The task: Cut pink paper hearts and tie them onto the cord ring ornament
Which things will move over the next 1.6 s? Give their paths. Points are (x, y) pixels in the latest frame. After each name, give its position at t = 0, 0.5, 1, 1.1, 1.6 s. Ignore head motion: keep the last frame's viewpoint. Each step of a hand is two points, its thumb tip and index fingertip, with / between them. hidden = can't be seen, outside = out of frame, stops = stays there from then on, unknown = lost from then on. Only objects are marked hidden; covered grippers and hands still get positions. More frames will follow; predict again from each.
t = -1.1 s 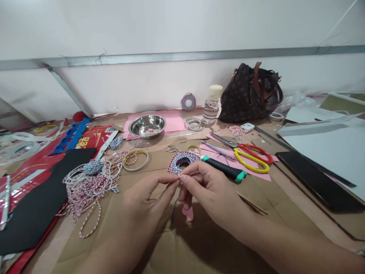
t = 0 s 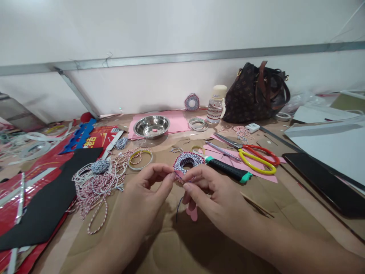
left hand: (172, 173)/(171, 174) (173, 176)/(173, 176) (177, 181)/(179, 178) (177, 181)/(179, 177) (176, 180)/(179, 172)

